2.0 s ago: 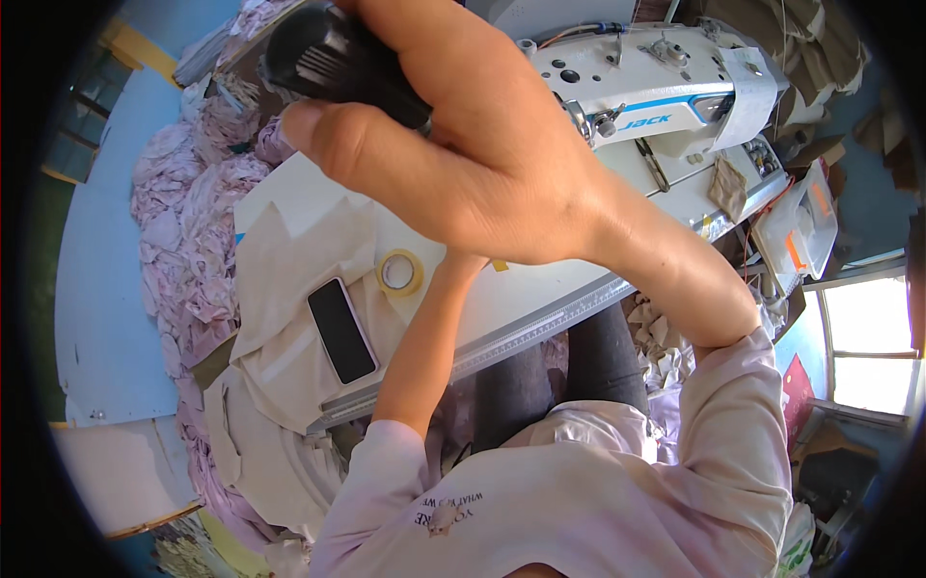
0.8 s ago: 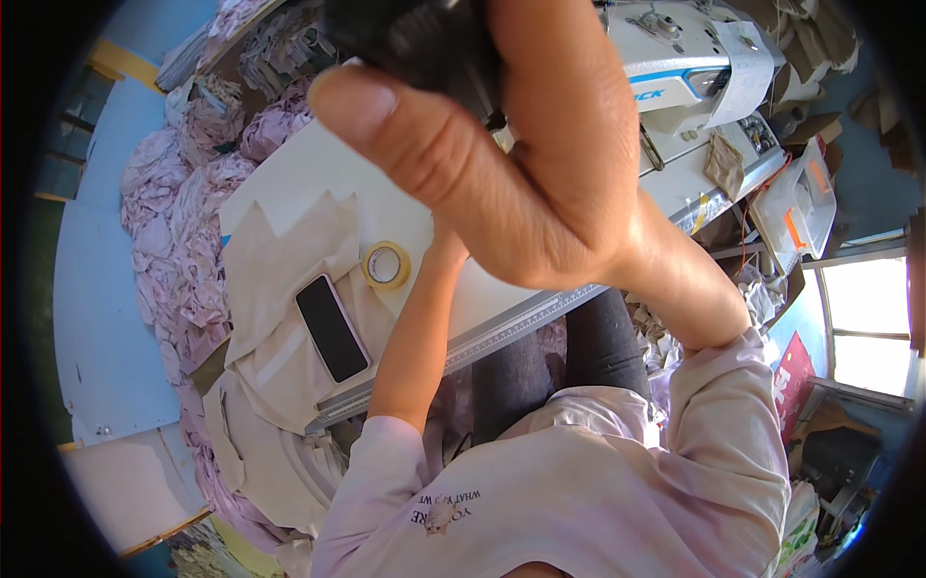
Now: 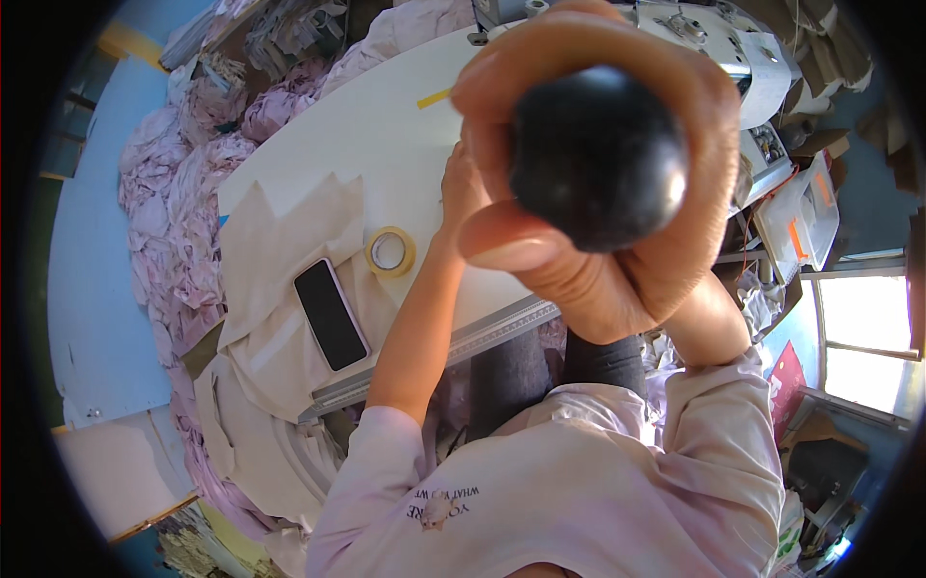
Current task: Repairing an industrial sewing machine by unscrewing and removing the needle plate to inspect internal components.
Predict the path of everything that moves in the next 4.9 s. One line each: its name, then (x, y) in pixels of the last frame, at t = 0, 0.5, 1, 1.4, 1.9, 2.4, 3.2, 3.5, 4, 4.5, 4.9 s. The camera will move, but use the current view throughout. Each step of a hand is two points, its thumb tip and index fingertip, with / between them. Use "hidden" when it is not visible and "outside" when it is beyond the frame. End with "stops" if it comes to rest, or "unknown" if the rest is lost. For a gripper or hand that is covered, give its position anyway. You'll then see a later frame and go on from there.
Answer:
long black-handled screwdriver: (596, 156) (467, 65) (474, 66) (479, 68) (465, 81) (451, 95) (426, 110) (446, 58) (328, 122) (384, 49) (354, 68)
right hand: (448, 278)/(543, 180) (399, 149)/(464, 60) (351, 155)/(394, 70) (335, 173)/(368, 91) (308, 189)/(332, 113) (534, 190)/(590, 113) (690, 55)/outside (588, 27)/outside (259, 78)/outside (322, 5)/outside (326, 66)/outside

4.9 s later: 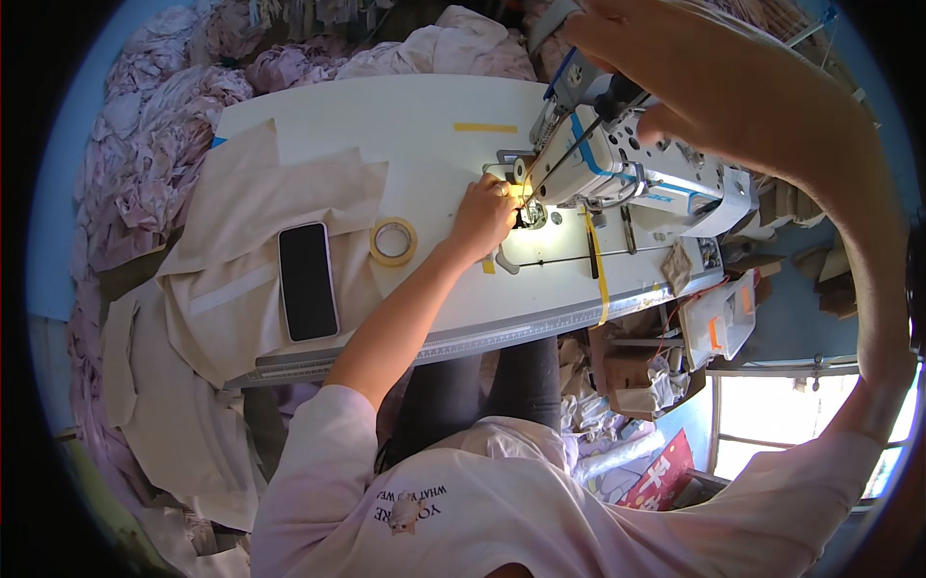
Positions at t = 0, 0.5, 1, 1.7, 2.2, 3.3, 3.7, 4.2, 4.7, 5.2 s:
long black-handled screwdriver: (608, 110) (595, 118) (609, 133) (603, 135) (610, 140) (642, 166) (621, 12) outside (615, 21) (706, 152)
left hand: (511, 214)/(517, 208) (513, 213)/(519, 209) (511, 214)/(516, 209) (509, 212)/(510, 207) (499, 209)/(503, 205) (509, 208)/(503, 206) (495, 213)/(491, 210) (498, 215)/(495, 197) (500, 209)/(495, 190) (506, 201)/(500, 182)
right hand: (582, 90)/(630, 57) (580, 114)/(628, 84) (593, 118)/(632, 82) (595, 162)/(624, 129) (630, 296)/(661, 267) (608, 59)/(573, 60) (614, 43)/(579, 108) outside/(527, 6) (614, 10)/(596, 44) (684, 58)/(660, 94)

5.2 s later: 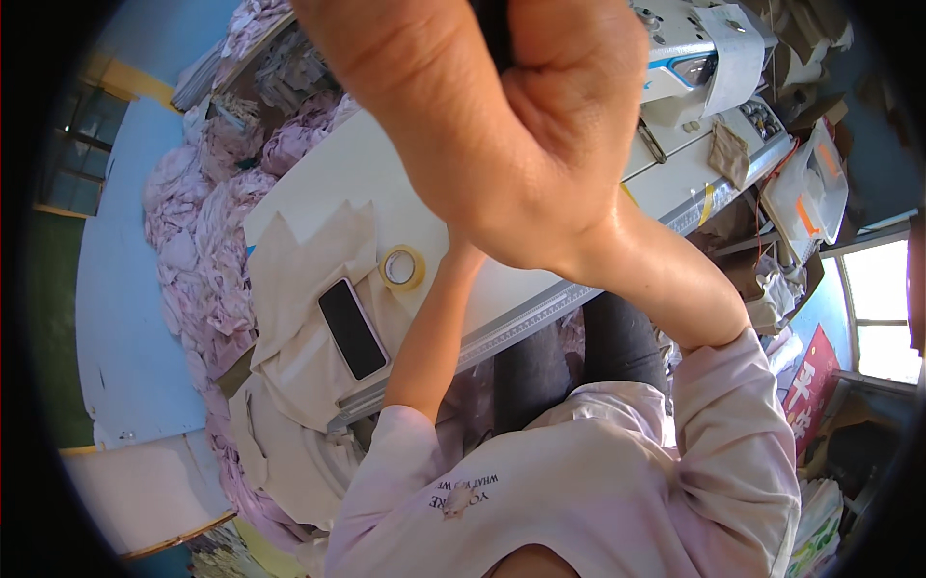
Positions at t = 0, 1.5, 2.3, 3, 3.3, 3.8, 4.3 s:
long black-handled screwdriver: (495, 32) outside outside (740, 364) (698, 331) (472, 225) (506, 242)
slotted metal needle plate: hidden hidden hidden (477, 240) (466, 253) (527, 300) (671, 299)
left hand: (498, 175)/(485, 159) (498, 184)/(491, 168) (485, 200)/(482, 184) (480, 253)/(459, 228) (488, 276)/(472, 252) (560, 320)/(527, 266) (676, 275)/(676, 269)
right hand: (272, 39)/(358, 50) (309, 4)/(377, 37) (328, 15)/(360, 23) (782, 410)/(795, 353) (744, 383)/(765, 363) (548, 306)/(542, 297) (672, 332)/(664, 322)

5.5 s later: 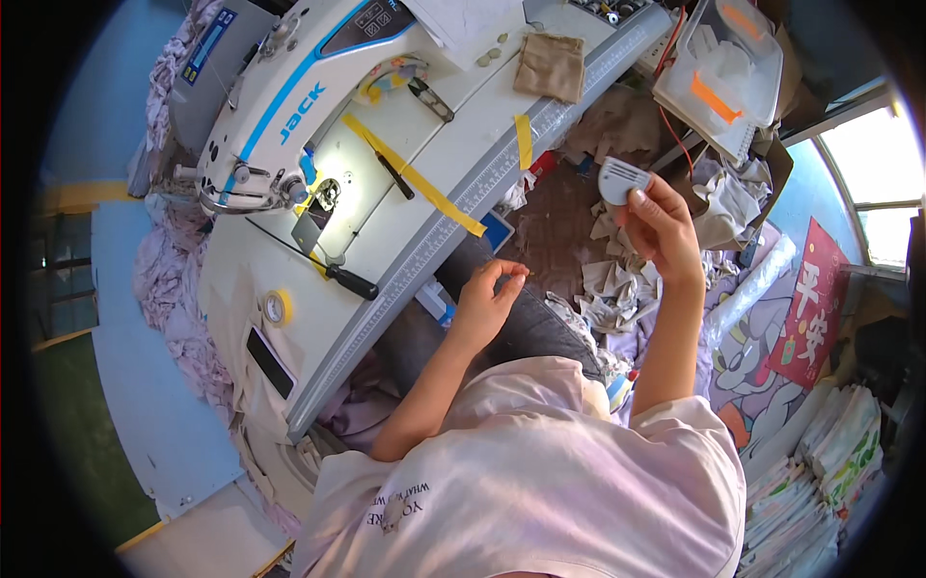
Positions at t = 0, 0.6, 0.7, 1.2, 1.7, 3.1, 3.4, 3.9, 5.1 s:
slotted metal needle plate: (624, 182) (556, 175) (552, 200) (547, 268) (539, 270) (584, 315) (499, 269) (391, 294) (497, 288)
small awl with black handle and copper collar: (391, 171) (391, 171) (391, 171) (391, 171) (391, 171) (391, 171) (391, 171) (418, 163) (549, 400)
left hand: (523, 279)/(521, 274) (509, 267)/(511, 271) (517, 248)/(518, 237) (533, 279)/(520, 258) (553, 282)/(538, 256) (583, 322)/(564, 310) (490, 271)/(491, 276) (383, 306)/(394, 301) (486, 309)/(483, 301)
right hand: (633, 195)/(629, 206) (575, 173)/(576, 185) (573, 201)/(576, 215) (571, 281)/(579, 284) (553, 289)/(558, 285) (592, 308)/(595, 323) (582, 230)/(582, 210) (447, 176)/(458, 165) (574, 414)/(587, 413)

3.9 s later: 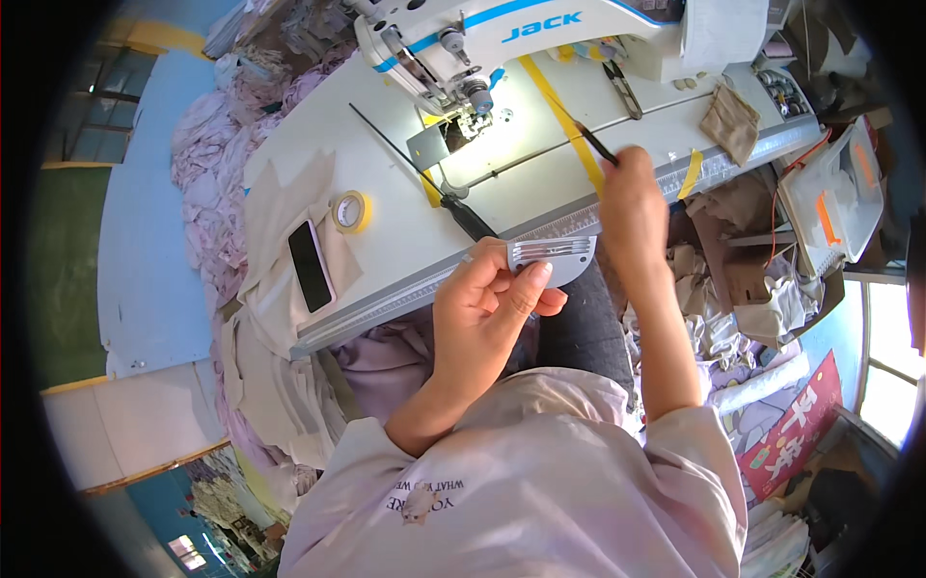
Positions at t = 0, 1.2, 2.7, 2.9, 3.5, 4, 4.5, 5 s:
slotted metal needle plate: (551, 259) (667, 300) (682, 296) (683, 299) (686, 306) (671, 290) (666, 300) (670, 303)
small awl with black handle and copper collar: (595, 142) (723, 419) (761, 397) (757, 392) (744, 388) (764, 373) (750, 379) (761, 361)
left hand: (540, 268)/(546, 267) (652, 315)/(649, 307) (671, 310)/(666, 303) (674, 312)/(668, 306) (664, 314)/(670, 297) (662, 315)/(645, 304) stops
right hand: (607, 167)/(620, 163) (688, 437)/(725, 437) (718, 433)/(751, 417) (719, 426)/(750, 408) (732, 429)/(745, 411) (755, 420)/(763, 406) (723, 436)/(752, 419) (734, 421)/(761, 405)

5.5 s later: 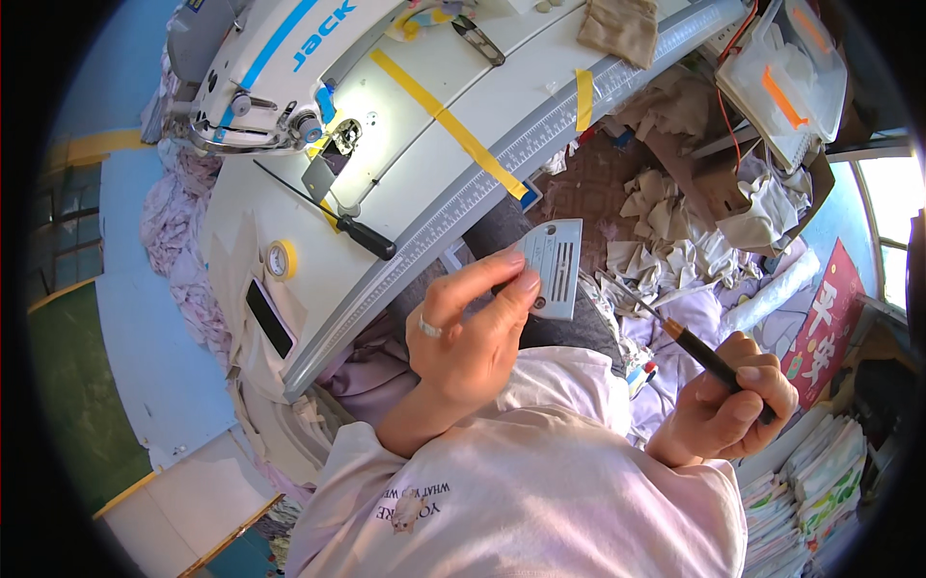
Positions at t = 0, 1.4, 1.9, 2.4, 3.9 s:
slotted metal needle plate: (550, 267) (387, 256) (375, 272) (381, 281) hidden
small awl with black handle and copper collar: (690, 344) (472, 89) (459, 63) stops
left hand: (533, 286)/(536, 273) (396, 278)/(379, 277) (392, 294)/(373, 296) (395, 291)/(377, 267) (370, 162)/(339, 151)
right hand: (738, 415)/(748, 372) (490, 104)/(493, 93) (403, 290)/(389, 277) (408, 289)/(400, 279) (387, 118)/(396, 110)

